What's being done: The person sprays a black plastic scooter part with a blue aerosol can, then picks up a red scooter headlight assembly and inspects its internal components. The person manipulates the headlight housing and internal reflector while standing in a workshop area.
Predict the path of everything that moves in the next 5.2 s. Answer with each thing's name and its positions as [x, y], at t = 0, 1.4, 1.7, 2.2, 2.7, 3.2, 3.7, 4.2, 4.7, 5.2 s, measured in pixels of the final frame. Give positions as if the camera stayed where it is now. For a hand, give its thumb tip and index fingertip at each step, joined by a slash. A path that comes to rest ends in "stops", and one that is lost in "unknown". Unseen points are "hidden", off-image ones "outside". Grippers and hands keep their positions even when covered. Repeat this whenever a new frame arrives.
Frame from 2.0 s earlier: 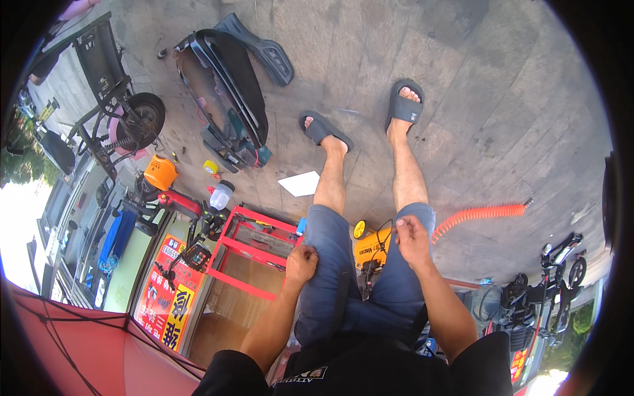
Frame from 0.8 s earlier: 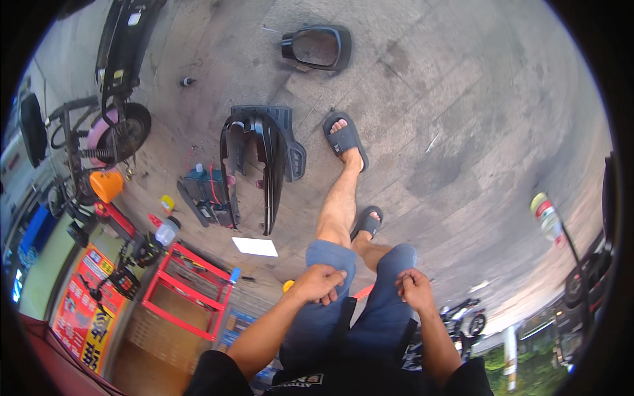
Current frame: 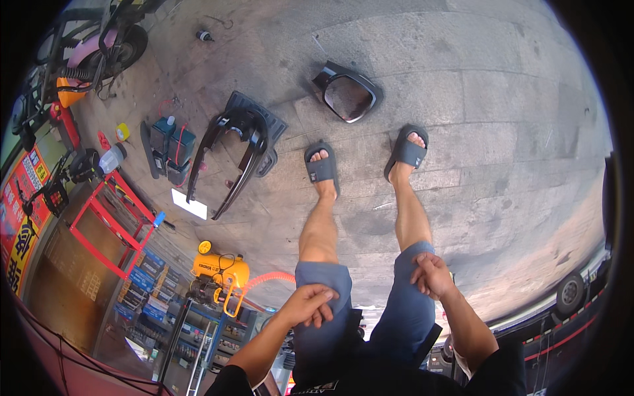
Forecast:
black headlight housing with pink interior: [347, 94] [347, 95] [348, 98] [355, 143] hidden hidden hidden hidden hidden hidden
left hand: [329, 292]/[336, 298] [325, 95]/[308, 74] [325, 94]/[313, 79] [259, 166]/[223, 119] unknown
right hand: [419, 255]/[414, 264] [411, 272]/[406, 275] [410, 271]/[405, 274] [436, 262]/[431, 260] [504, 267]/[499, 260] [517, 273]/[512, 266] [544, 267]/[539, 262] [596, 237]/[588, 233] unknown

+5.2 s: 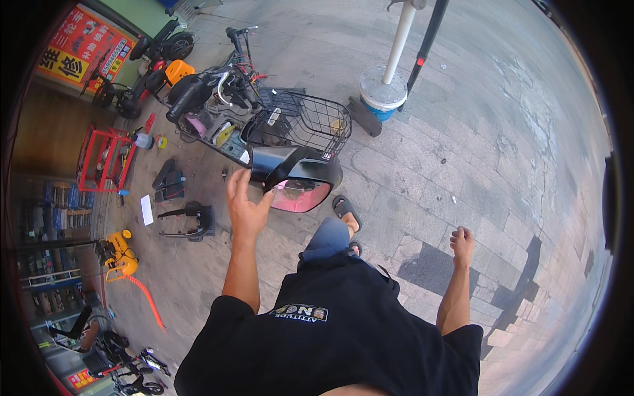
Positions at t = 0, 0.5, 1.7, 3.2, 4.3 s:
black headlight housing with pink interior: [295, 179] [314, 136] [312, 91] [270, 272] [167, 339]
left hand: [270, 192]/[248, 170] [300, 158]/[286, 132] [322, 108]/[308, 85] [291, 291]/[279, 312] [185, 347]/[173, 358]
right hand: [457, 228]/[455, 229] [428, 199]/[427, 200] [340, 95]/[311, 62] [284, 232]/[246, 207] [170, 325]/[149, 325]

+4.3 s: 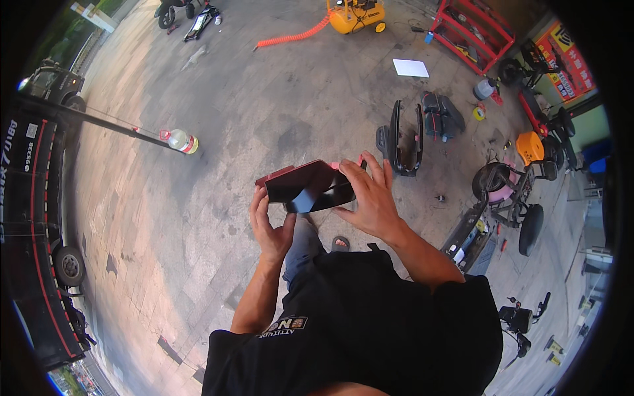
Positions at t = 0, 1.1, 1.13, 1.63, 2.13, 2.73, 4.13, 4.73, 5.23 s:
black headlight housing with pink interior: [309, 187] outside outside outside outside outside outside outside [346, 11]
round headlight reflector unit with wires: hidden [479, 35] [479, 35] [479, 35] hidden hidden outside outside outside
left hand: [289, 211]/[269, 193] outside outside outside outside outside/[433, 5] outside/[426, 2] outside [359, 12]/[371, 5]
right hand: [341, 207]/[344, 166] [432, 101]/[439, 109] [438, 93]/[445, 101] [431, 74]/[434, 86] [465, 49]/[473, 56] [474, 55]/[481, 53] [468, 0]/[449, 1] outside outside

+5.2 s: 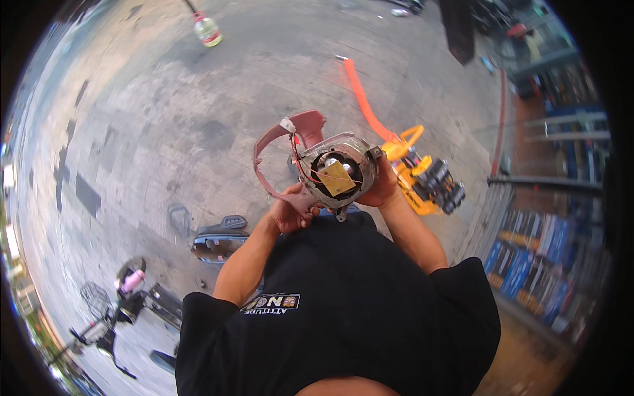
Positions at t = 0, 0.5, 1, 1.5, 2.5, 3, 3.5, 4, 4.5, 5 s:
black headlight housing with pink interior: [289, 161] [218, 140] [166, 147] [124, 164] [103, 176] [94, 186] [71, 222] [68, 237] [63, 246] [60, 247]
round headlight reflector unit with wires: [338, 172] [215, 101] [138, 112] [96, 137] [71, 164] [70, 183] [66, 221] [53, 234] [54, 240] [55, 247]
left hand: [296, 181]/[321, 200] [238, 149]/[263, 145] [180, 150]/[194, 134] [135, 164]/[145, 145] [110, 173]/[110, 155] [95, 184]/[99, 167] [70, 245]/[78, 230] [65, 248]/[76, 246] [60, 240]/[68, 249] [57, 242]/[66, 253]
right hand: [383, 150]/[333, 148] [242, 72]/[223, 103] [155, 90]/[155, 114] [101, 120]/[108, 131] [70, 165]/[77, 173] [69, 182]/[77, 191] [66, 222]/[74, 228] [53, 231]/[57, 234] [51, 234]/[56, 234] [54, 240]/[56, 240]

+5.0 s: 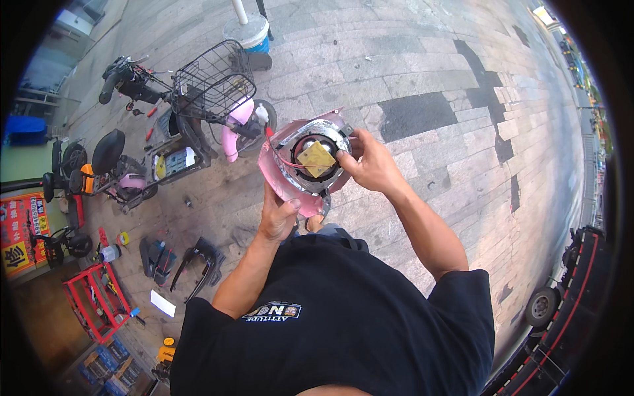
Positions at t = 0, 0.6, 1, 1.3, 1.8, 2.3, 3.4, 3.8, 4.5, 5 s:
black headlight housing with pink interior: [304, 165] [273, 161] [267, 159] [268, 160] [265, 164] [268, 172] [267, 169] [273, 168] [277, 159] [271, 165]
round headlight reflector unit with wires: [315, 156] [278, 154] [274, 152] [275, 152] [262, 156] [256, 159] [264, 152] [263, 152] [280, 149] [277, 154]
left hand: [297, 204]/[283, 163] [273, 204]/[254, 159] [266, 207]/[247, 158] [263, 206]/[248, 157] [248, 201]/[252, 160] [257, 203]/[248, 156] [250, 203]/[251, 151] [256, 199]/[261, 151] [246, 194]/[257, 150] [244, 204]/[248, 148]
right hand: [340, 155]/[348, 139] [308, 150]/[317, 116] [302, 147]/[307, 117] [298, 140]/[309, 133] [279, 131]/[277, 118] [247, 138]/[253, 124] [266, 178]/[255, 144] [267, 130]/[265, 108] [321, 147]/[321, 139] [314, 173]/[292, 120]

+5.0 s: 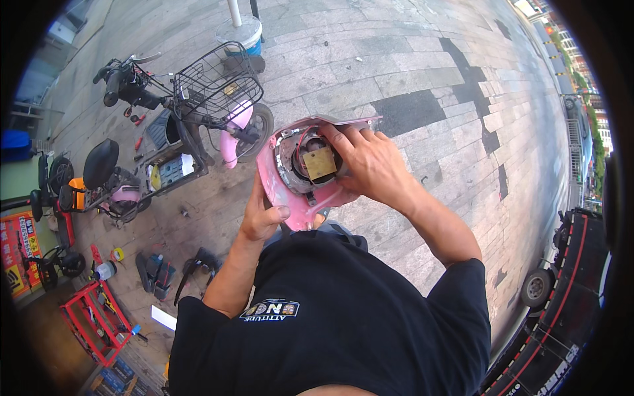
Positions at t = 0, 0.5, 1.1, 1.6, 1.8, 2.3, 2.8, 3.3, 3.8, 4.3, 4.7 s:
black headlight housing with pink interior: [307, 171] [310, 177] [312, 179] [308, 175] [304, 171] [306, 163] [303, 160] [297, 169] [300, 170] [300, 166] [329, 165]
round headlight reflector unit with wires: [311, 160] [311, 166] [310, 165] [310, 164] [309, 162] [311, 153] [305, 153] [298, 159] [302, 162] [305, 158] hidden
left hand: [285, 212]/[277, 154] [285, 214]/[282, 154] [286, 213]/[283, 155] [278, 205]/[284, 159] [269, 199]/[279, 160] [277, 195]/[279, 150] [266, 192]/[273, 153] [245, 206]/[257, 164] [255, 211]/[262, 169] [272, 221]/[269, 180] [312, 236]/[272, 182]
right hand: [346, 177]/[327, 127] [345, 185]/[314, 139] [341, 184]/[314, 138] [340, 181]/[311, 140] [348, 182]/[327, 139] [335, 182]/[334, 166] [326, 175]/[331, 157] [350, 154]/[348, 121] [349, 150]/[352, 126] [346, 167]/[354, 149] [331, 182]/[339, 154]

